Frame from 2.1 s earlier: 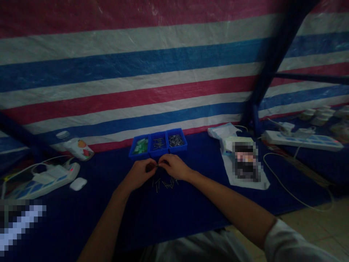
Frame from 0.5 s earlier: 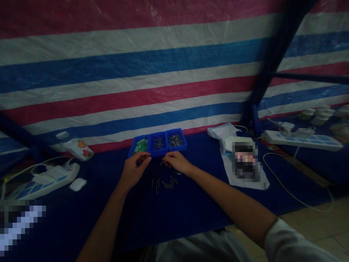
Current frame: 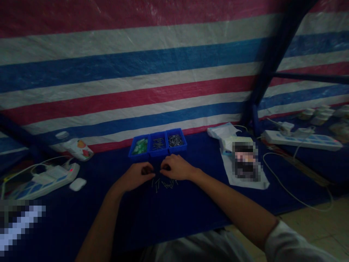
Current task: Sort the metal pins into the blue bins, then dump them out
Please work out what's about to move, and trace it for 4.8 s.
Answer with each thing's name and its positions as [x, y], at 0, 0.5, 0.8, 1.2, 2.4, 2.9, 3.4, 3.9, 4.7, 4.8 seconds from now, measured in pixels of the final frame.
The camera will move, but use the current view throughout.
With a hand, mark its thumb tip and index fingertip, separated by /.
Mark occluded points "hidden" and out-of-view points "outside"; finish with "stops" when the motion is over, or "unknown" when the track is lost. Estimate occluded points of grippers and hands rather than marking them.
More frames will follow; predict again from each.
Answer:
thin metal pin: [161, 170] [173, 152] hidden hidden hidden hidden hidden hidden hidden hidden
thin metal pin: hidden hidden hidden hidden hidden hidden [168, 163] [162, 158] [165, 169] [165, 169]
left hand: [155, 173]/[154, 172] [153, 179]/[153, 177] [151, 177]/[154, 175] [152, 171]/[153, 170] [152, 159]/[151, 159] [157, 166]/[157, 164] [158, 166]/[159, 165] [158, 166]/[158, 165] [162, 173]/[163, 169] [162, 174]/[163, 171]
right hand: [161, 171]/[162, 170] [174, 155]/[171, 154] [175, 155]/[173, 158] [172, 156]/[168, 157] [174, 161]/[172, 161] [181, 172]/[178, 169] [172, 166]/[166, 164] [166, 156]/[164, 155] [171, 162]/[175, 167] [178, 159]/[178, 160]

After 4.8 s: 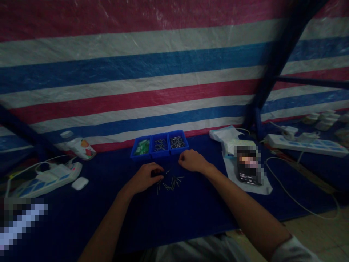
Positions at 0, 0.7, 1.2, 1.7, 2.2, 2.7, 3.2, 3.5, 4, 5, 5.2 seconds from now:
thin metal pin: [181, 177] [180, 176] [167, 163] [162, 162] [164, 161] [170, 154] hidden hidden hidden hidden hidden
left hand: [163, 176]/[164, 173] [161, 174]/[161, 174] [161, 174]/[161, 174] [160, 174]/[162, 174] [161, 174]/[161, 174] [161, 174]/[161, 173] [161, 173]/[160, 173] [162, 168]/[163, 169] [162, 167]/[162, 173] [156, 164]/[156, 164] [151, 159]/[151, 158]
right hand: [179, 162]/[180, 163] [183, 178]/[182, 176] [170, 168]/[162, 161] [164, 164]/[157, 163] [165, 157]/[167, 163] [170, 154]/[168, 155] [181, 164]/[181, 163] [173, 168]/[171, 167] [167, 172]/[164, 170] [164, 162]/[163, 164] [164, 161]/[167, 166]

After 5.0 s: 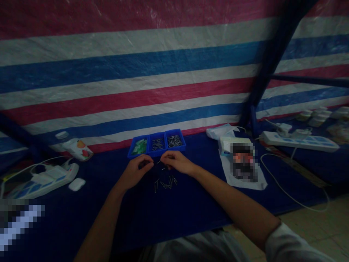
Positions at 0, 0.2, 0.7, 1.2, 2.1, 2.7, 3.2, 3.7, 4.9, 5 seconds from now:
thin metal pin: [158, 162] [160, 163] [168, 161] hidden hidden hidden hidden hidden hidden hidden
left hand: [153, 162]/[154, 162] [149, 158]/[149, 157] [151, 165]/[152, 165] [156, 190]/[160, 179] [160, 176]/[163, 176] [160, 177]/[164, 174] [159, 167]/[160, 165] [157, 167]/[159, 166] [152, 174]/[155, 176] [152, 173]/[154, 175]
right hand: [161, 161]/[161, 162] [162, 159]/[165, 164] [168, 163]/[167, 165] [173, 186]/[169, 178] [167, 163]/[164, 164] [166, 160]/[164, 159] [167, 156]/[167, 157] [164, 155]/[170, 162] [164, 172]/[160, 171] [163, 173]/[159, 171]

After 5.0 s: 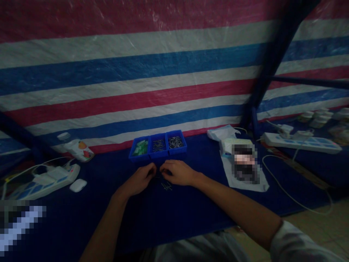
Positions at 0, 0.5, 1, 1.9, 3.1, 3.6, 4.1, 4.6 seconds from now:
thin metal pin: hidden hidden hidden hidden [160, 166] [162, 163] [162, 159] [163, 158]
left hand: [153, 174]/[155, 176] [156, 176]/[159, 175] [158, 170]/[160, 168] [149, 165]/[148, 167] [160, 166]/[161, 169] [154, 160]/[154, 163] [158, 183]/[160, 180] [159, 180]/[160, 178]
right hand: [164, 174]/[160, 172] [164, 175]/[160, 174] [164, 175]/[161, 174] [165, 174]/[162, 173] [162, 168]/[160, 168] [163, 159]/[167, 165] [164, 157]/[165, 161] [165, 156]/[166, 160]

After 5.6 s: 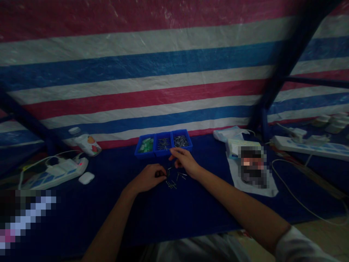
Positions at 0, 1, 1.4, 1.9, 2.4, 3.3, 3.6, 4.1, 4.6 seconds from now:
left hand: [166, 176]/[167, 177] [168, 182]/[169, 181] [165, 174]/[166, 178] [164, 165]/[163, 165] [164, 165]/[163, 165] [155, 156]/[154, 155] [162, 164]/[163, 163] stops
right hand: [171, 150]/[169, 153] [170, 157]/[169, 159] [170, 158]/[168, 161] [166, 162]/[165, 166] [166, 160]/[167, 164] [166, 161]/[166, 161] [168, 179]/[169, 175] [167, 174]/[167, 175] [169, 166]/[164, 166]

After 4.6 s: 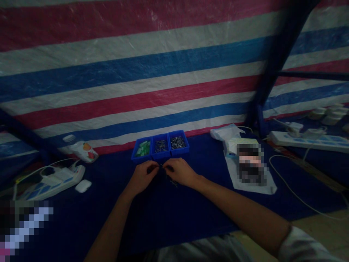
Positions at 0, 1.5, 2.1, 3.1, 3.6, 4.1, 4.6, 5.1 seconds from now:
thin metal pin: [162, 166] [170, 159] hidden hidden hidden hidden hidden hidden
thin metal pin: hidden hidden hidden hidden [179, 172] [171, 165] [165, 163] [169, 153]
left hand: [159, 167]/[161, 167] [161, 169]/[162, 170] [163, 175]/[165, 171] [163, 173]/[167, 172] [162, 172]/[167, 172] [162, 172]/[167, 172] [161, 173]/[166, 173] [160, 172]/[163, 173]
right hand: [167, 169]/[162, 169] [169, 152]/[174, 162] [175, 162]/[171, 160] [180, 170]/[180, 170] [182, 169]/[182, 168] [175, 166]/[168, 164] [167, 163]/[165, 162] [168, 152]/[170, 158]

